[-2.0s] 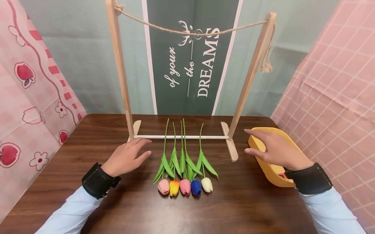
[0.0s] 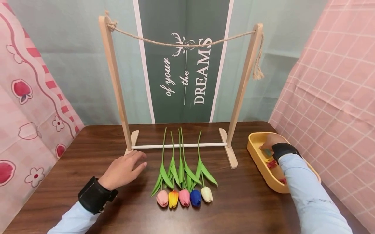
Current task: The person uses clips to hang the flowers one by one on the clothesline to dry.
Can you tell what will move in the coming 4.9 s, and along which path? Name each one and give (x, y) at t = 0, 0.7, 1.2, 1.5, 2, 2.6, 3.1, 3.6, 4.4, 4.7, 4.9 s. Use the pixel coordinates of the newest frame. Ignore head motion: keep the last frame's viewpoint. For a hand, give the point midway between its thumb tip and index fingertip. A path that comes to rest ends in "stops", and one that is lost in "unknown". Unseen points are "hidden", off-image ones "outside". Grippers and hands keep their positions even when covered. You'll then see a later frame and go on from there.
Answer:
light blue clothespin: (268, 152) (269, 150) (270, 149) (272, 145) (258, 142) (240, 138) (227, 139) (221, 144) stops
left hand: (148, 163) (148, 163) (147, 163) (147, 163) (146, 162) (145, 161) (150, 159) (158, 159) (165, 157) stops
right hand: (269, 149) (269, 150) (272, 145) (274, 140) (267, 136) (243, 137) (230, 142) (223, 145) stops

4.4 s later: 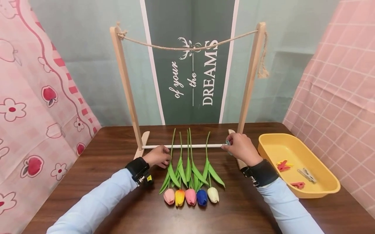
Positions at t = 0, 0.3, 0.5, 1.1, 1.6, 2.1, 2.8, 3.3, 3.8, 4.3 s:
pale pink tulip: (170, 168) (170, 167) (170, 167) (167, 166) (159, 159) (157, 154) (152, 139) (152, 128) (151, 119) (151, 115)
light blue clothespin: (228, 144) (228, 144) (227, 145) (226, 147) (225, 148) (225, 148) (220, 134) (220, 116) (201, 83) (179, 46)
left hand: (173, 157) (175, 157) (175, 157) (171, 155) (162, 146) (161, 140) (156, 126) (155, 113) (153, 103) (153, 98)
right hand: (229, 146) (229, 147) (229, 148) (227, 149) (226, 150) (226, 149) (223, 135) (222, 112) (207, 76) (184, 32)

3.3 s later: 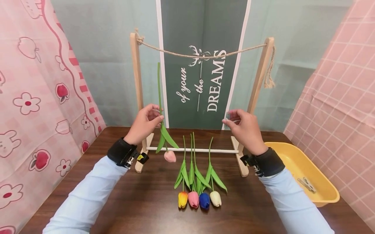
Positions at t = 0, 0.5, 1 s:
pale pink tulip: (162, 129) (162, 120) (162, 116)
light blue clothespin: (227, 121) (213, 88) (196, 53)
left hand: (165, 115) (164, 105) (164, 100)
right hand: (230, 117) (219, 82) (202, 41)

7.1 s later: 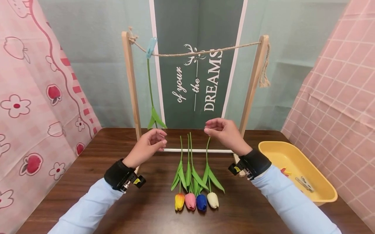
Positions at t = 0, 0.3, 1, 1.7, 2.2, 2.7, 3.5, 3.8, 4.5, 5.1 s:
left hand: (169, 140) (170, 142) (174, 152) (176, 158) (175, 159) stops
right hand: (209, 129) (212, 135) (220, 146) (224, 154) (230, 156) (245, 152) (283, 164) (289, 170) (289, 175) (285, 177)

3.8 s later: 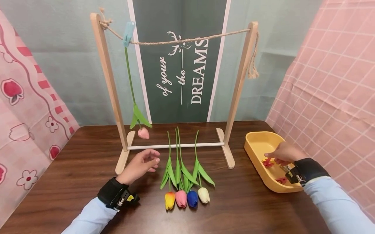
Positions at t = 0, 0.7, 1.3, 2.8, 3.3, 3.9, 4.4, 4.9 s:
red clothespin: (268, 163) (268, 163) (268, 164) (271, 155) (263, 143) (245, 138) (229, 140) (218, 142)
left hand: (161, 159) (161, 159) (161, 159) (159, 158) (159, 157) (159, 156) (163, 156) (170, 157)
right hand: (275, 161) (275, 165) (272, 167) (274, 155) (265, 144) (248, 135) (232, 135) (222, 138)

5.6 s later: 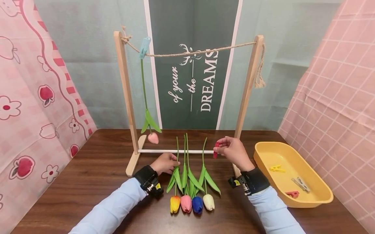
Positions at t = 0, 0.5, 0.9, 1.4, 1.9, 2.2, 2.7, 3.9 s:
yellow-orange tulip: (176, 170) (176, 170) (174, 168) (172, 164) (169, 159) (166, 152) (165, 141) (161, 123)
red clothespin: (216, 151) (215, 151) (214, 149) (212, 138) (205, 126) (201, 116) (194, 101) (176, 52)
left hand: (182, 164) (181, 164) (180, 161) (177, 155) (177, 150) (174, 144) (173, 133) (168, 115)
right hand: (220, 148) (220, 148) (218, 145) (216, 135) (210, 121) (205, 111) (198, 96) (180, 43)

